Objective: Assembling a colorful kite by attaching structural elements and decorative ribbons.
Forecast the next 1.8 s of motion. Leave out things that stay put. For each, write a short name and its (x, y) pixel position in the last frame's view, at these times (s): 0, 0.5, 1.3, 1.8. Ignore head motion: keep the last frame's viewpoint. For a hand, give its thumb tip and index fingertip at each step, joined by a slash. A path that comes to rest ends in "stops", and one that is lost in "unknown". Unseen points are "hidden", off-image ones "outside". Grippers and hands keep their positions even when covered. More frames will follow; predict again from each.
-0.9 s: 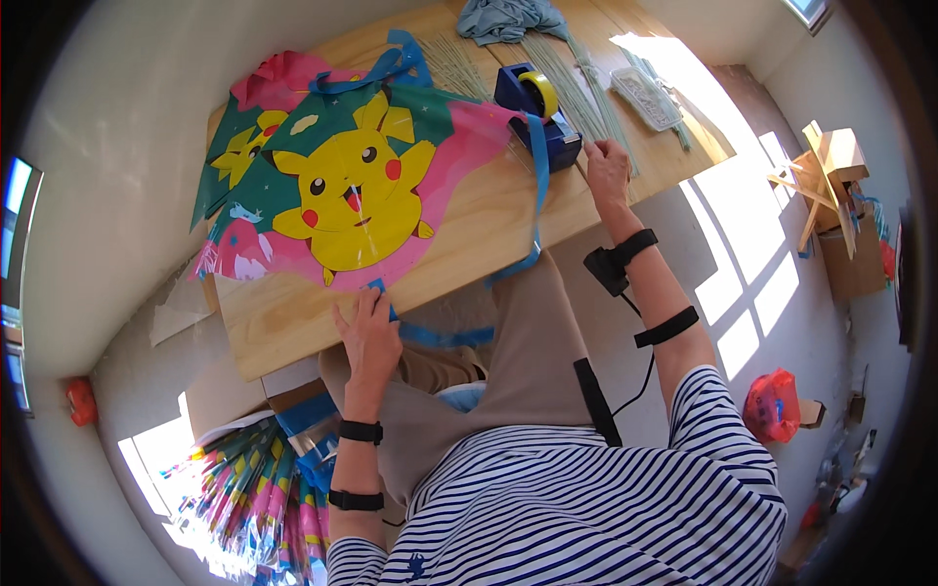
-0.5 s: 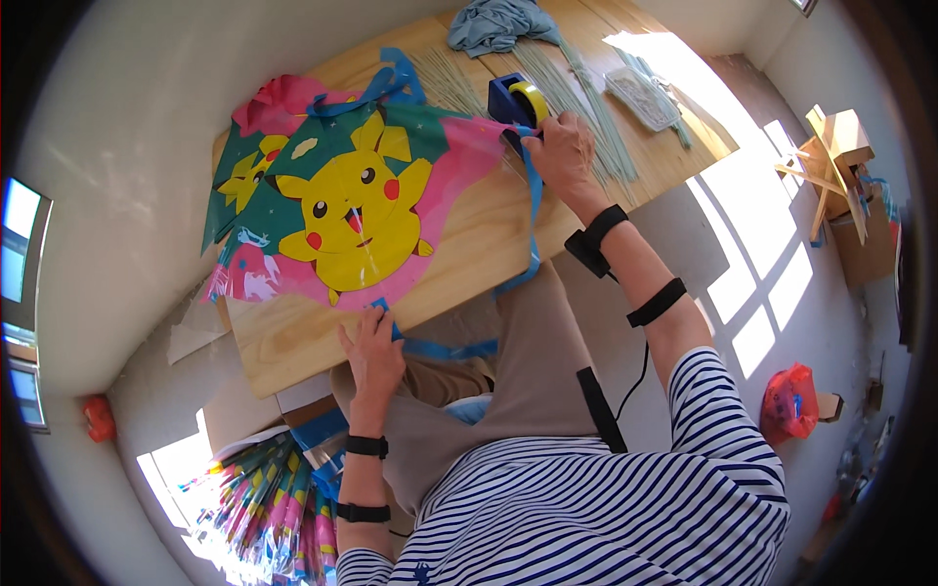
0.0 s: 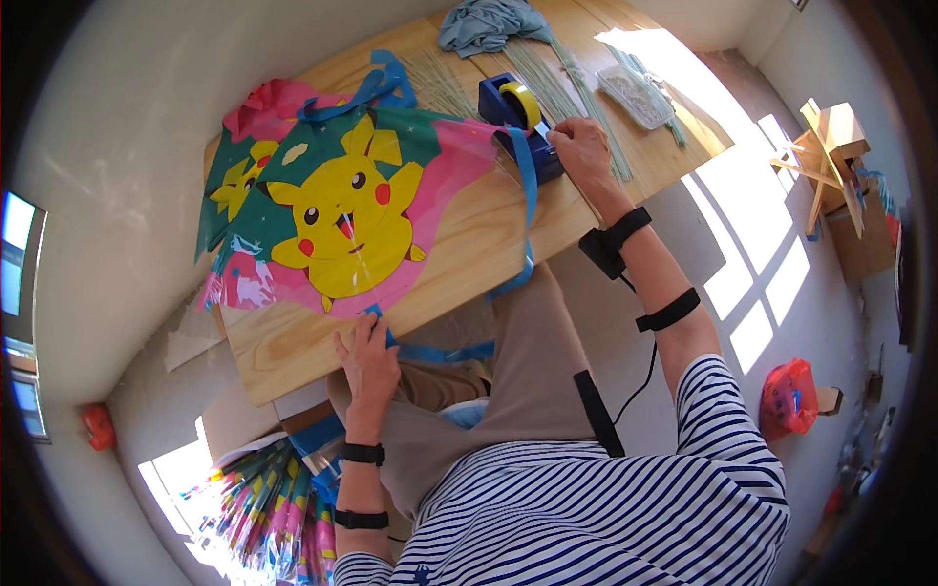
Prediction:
right hand: (550, 135)/(557, 133) (558, 129)/(564, 133) (463, 163)/(460, 155) (545, 140)/(554, 138)

